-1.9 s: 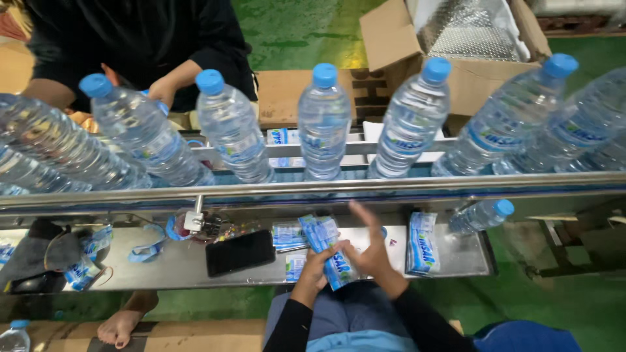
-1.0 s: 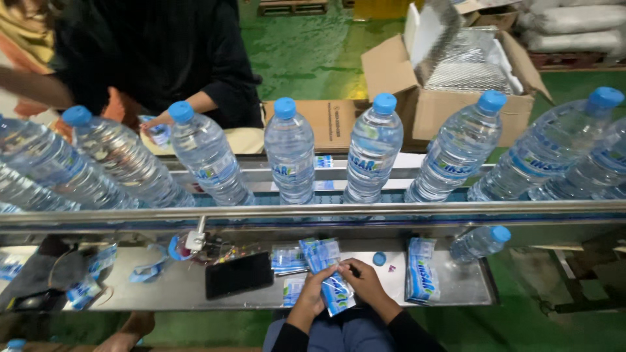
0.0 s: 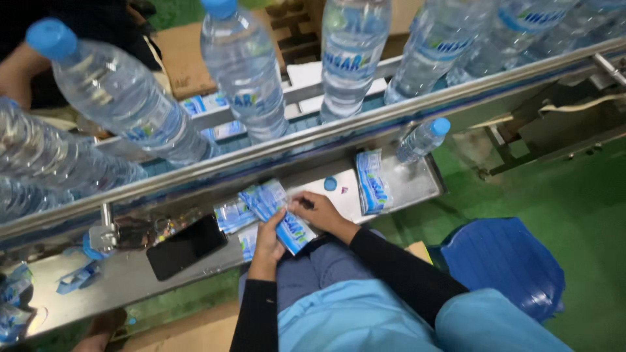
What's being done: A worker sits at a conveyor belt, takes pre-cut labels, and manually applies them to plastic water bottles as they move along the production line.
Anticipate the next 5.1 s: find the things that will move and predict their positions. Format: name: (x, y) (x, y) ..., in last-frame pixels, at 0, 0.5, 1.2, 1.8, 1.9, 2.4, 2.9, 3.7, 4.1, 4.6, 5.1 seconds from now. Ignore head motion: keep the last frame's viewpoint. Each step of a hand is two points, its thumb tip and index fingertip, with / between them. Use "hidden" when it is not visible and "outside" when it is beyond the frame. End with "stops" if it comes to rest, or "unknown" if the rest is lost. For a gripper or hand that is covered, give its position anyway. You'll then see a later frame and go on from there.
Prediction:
fanned bunch of blue labels: (280, 215) (278, 217) (275, 218) (294, 220) (287, 221) (229, 237) (223, 245) (270, 221) stops
flat stack of blue labels: (372, 182) (368, 180) (376, 192) (386, 199) stops
blue sleeve label: hidden hidden hidden (280, 211) (283, 215) (318, 168) (273, 207) outside outside outside outside
left hand: (288, 208)/(287, 206) (287, 213)/(291, 207) (288, 213)/(288, 203) (303, 213)/(302, 208) (297, 213)/(293, 207) (241, 218)/(246, 223) (245, 245)/(242, 249) (275, 214)/(281, 203) stops
right hand: (287, 210)/(286, 201) (352, 192)/(389, 155) (379, 219)/(357, 173) (302, 219)/(299, 194) (301, 210)/(300, 205) (355, 171)/(352, 169) (302, 225)/(298, 199) (324, 19)/(324, 21) outside outside (392, 1)/outside

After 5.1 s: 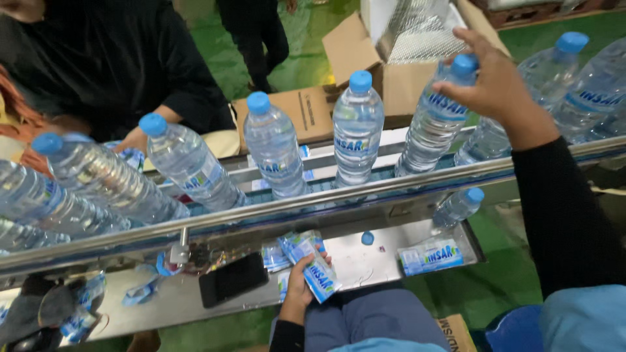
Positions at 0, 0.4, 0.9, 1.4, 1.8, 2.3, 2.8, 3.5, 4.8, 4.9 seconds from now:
blue sleeve label: (448, 98) (478, 94) (498, 120) (516, 108) (516, 108) (516, 108) (516, 108) hidden hidden hidden
blue sleeve label: hidden hidden hidden hidden (322, 251) (325, 247) (280, 115) (267, 128) (445, 129) (445, 129)
left hand: (315, 260)/(320, 250) (314, 261)/(318, 252) (313, 265)/(317, 251) (332, 255)/(337, 252) (329, 259)/(326, 253) (322, 261)/(323, 253) (314, 257)/(333, 250) (310, 252)/(330, 248) (323, 259)/(329, 251) (328, 266)/(331, 251)
right hand: (436, 94)/(454, 36) (463, 104)/(541, 31) (472, 124)/(555, 72) (335, 266)/(347, 227) (339, 249)/(337, 248) (348, 241)/(350, 244) (312, 145)/(301, 136) (287, 130)/(299, 70) (381, 186)/(439, 146) (347, 230)/(388, 199)

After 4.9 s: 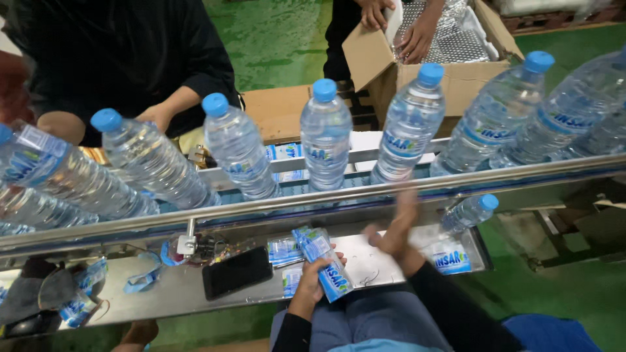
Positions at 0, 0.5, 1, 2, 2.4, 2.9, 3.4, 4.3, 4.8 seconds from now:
blue sleeve label: hidden hidden hidden (332, 251) (329, 216) (278, 102) (332, 119) (407, 143) (514, 134)
left hand: (334, 264)/(337, 249) (337, 258)/(341, 251) (338, 260)/(342, 253) (338, 255)/(336, 248) (329, 254)/(344, 248) (334, 250)/(343, 247) (340, 243)/(347, 247) (329, 263)/(334, 254) (328, 269)/(327, 257)
right hand: (360, 230)/(406, 200) (329, 269)/(329, 249) (333, 262)/(333, 251) (351, 245)/(353, 244) (353, 196)/(354, 191) (321, 88)/(322, 82) (248, 131)/(243, 94) (387, 150)/(462, 105) (403, 194)/(472, 164)

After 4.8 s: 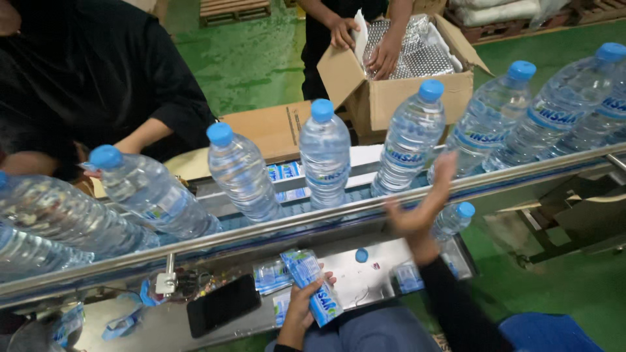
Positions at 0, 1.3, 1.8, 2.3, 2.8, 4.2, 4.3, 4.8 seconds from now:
fanned bunch of blue labels: (313, 286) (315, 281) (314, 279) (340, 290) (340, 291) (310, 282) (317, 285) (315, 282)
blue sleeve label: hidden hidden hidden (349, 269) (463, 93) (493, 150) stops
blue sleeve label: hidden hidden hidden hidden hidden hidden (305, 269) (355, 189)
left hand: (324, 285)/(323, 272) (324, 278)/(321, 273) (325, 282)/(323, 270) (342, 283)/(337, 277) (328, 275)/(348, 274) (324, 274)/(323, 272) (328, 275)/(323, 272) (305, 274)/(322, 261)
right hand: (389, 206)/(451, 172) (328, 272)/(334, 254) (359, 260)/(366, 233) (369, 263)/(368, 260) (438, 122)/(445, 122) (384, 264)/(383, 220) (339, 280)/(341, 251) (392, 195)/(392, 197)

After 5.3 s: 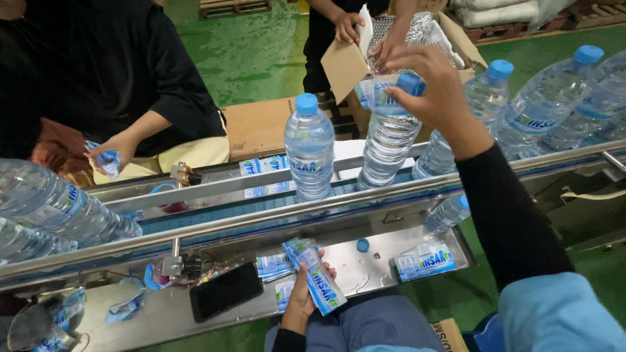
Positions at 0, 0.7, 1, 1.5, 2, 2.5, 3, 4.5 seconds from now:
blue sleeve label: (383, 96) (452, 125) (459, 137) (459, 137) (459, 137) (459, 137) (459, 137) hidden
left hand: (303, 266)/(325, 256) (308, 264)/(321, 255) (319, 271)/(321, 256) (330, 273)/(328, 265) (327, 269)/(326, 264) (323, 265)/(324, 262) stops
right hand: (386, 96)/(391, 75) (422, 123)/(489, 82) (430, 132)/(515, 108) (316, 268)/(319, 238) (320, 261)/(319, 256) stops

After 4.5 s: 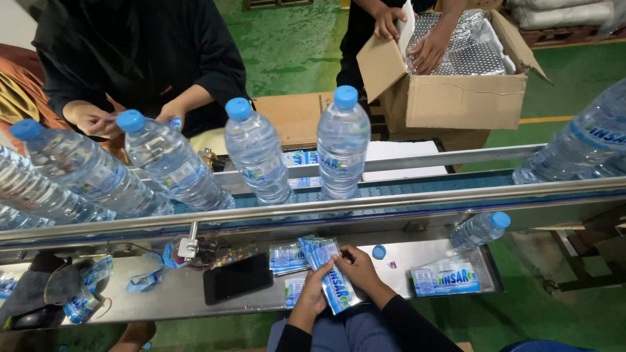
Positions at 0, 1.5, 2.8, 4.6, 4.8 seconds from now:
right hand: (332, 260)/(333, 257) (332, 259)/(334, 257) (331, 257)/(334, 252) (324, 290)/(340, 284) (332, 282)/(348, 275)

